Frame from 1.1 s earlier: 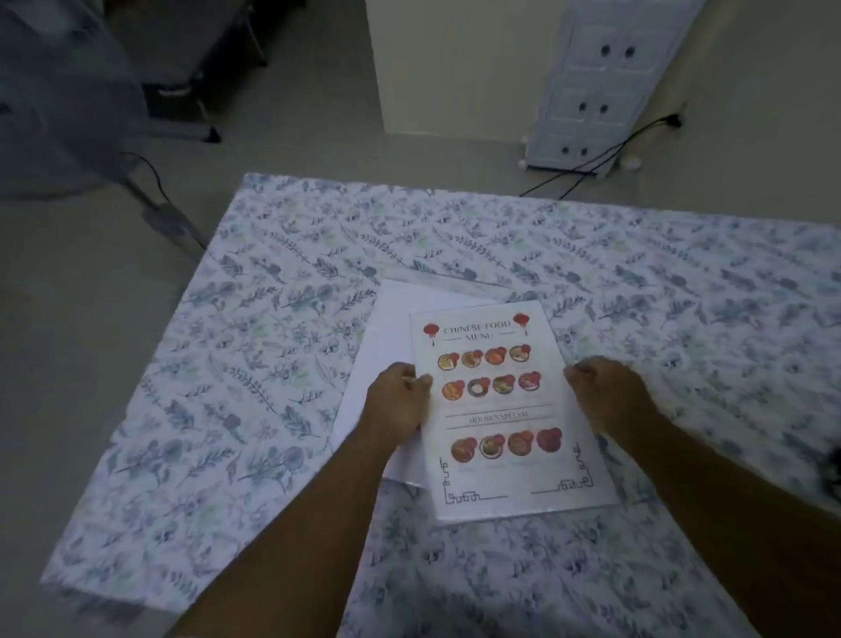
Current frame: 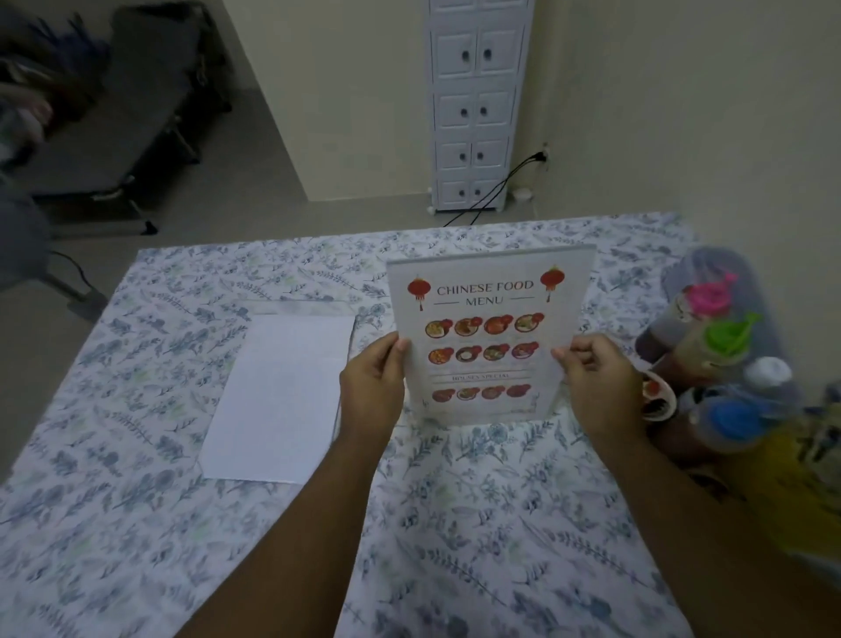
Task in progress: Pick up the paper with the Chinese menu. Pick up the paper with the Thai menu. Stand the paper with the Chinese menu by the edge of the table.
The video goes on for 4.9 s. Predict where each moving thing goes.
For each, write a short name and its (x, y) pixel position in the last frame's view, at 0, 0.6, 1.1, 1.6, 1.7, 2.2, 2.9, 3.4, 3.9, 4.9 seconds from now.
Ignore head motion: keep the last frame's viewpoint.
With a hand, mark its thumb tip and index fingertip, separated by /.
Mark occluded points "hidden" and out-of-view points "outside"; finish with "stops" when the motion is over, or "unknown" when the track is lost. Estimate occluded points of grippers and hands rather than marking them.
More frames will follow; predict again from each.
Chinese food menu in clear stand: (486, 342) (485, 343) (489, 346) (489, 346) (489, 346) (489, 346) (489, 346) (489, 346) (489, 346) (553, 159)
Thai food menu in clear stand: (282, 392) (282, 392) (282, 392) (311, 396) (309, 397) (268, 358) (239, 356) (216, 351) stops
left hand: (402, 341)/(414, 335) (397, 346)/(408, 340) (274, 424)/(258, 393) (227, 420)/(216, 410) (220, 417)/(221, 417) (113, 354)/(128, 351) (106, 350)/(124, 346) (128, 398)/(116, 369) (361, 443)/(333, 388) (487, 160)/(498, 167)
right hand: (559, 349)/(562, 353) (559, 371)/(565, 351) (334, 458)/(353, 414) (307, 423)/(320, 423) (309, 423)/(310, 419) (298, 356)/(294, 345) (269, 341)/(268, 340) (277, 390)/(301, 346) (447, 468)/(477, 398) (644, 109)/(645, 131)

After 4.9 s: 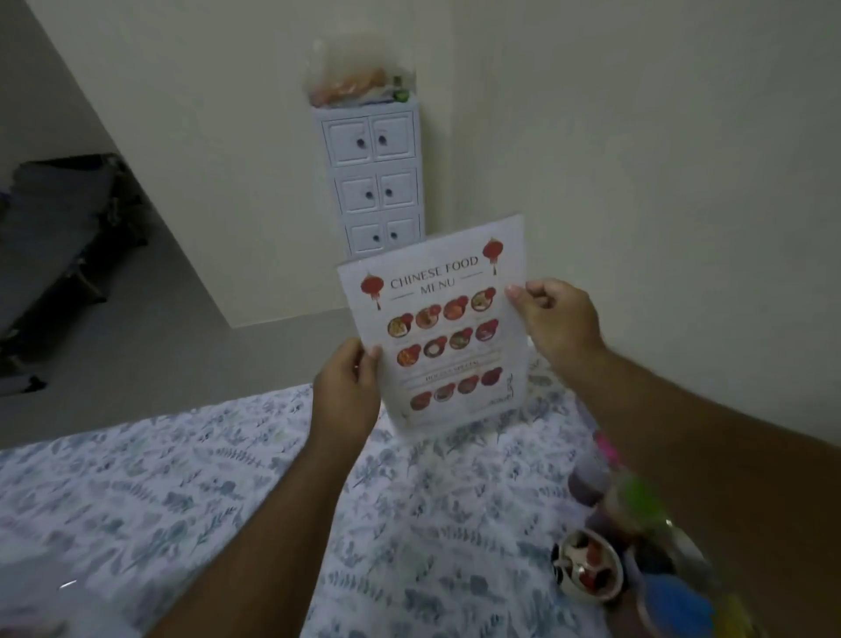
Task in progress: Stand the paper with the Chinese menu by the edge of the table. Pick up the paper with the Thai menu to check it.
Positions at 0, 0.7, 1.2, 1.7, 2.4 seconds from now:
Chinese food menu in clear stand: (442, 332) (518, 312) (522, 317) (522, 317) hidden
Thai food menu in clear stand: (46, 608) (46, 608) (46, 608) (46, 608) (69, 632)
left hand: (373, 348)/(386, 351) (470, 319)/(477, 320) (435, 353)/(418, 336) (210, 628)/(187, 547) outside
right hand: (511, 287)/(518, 303) (570, 291)/(571, 300) (522, 344)/(532, 334) (300, 567)/(341, 482) (107, 617)/(101, 632)

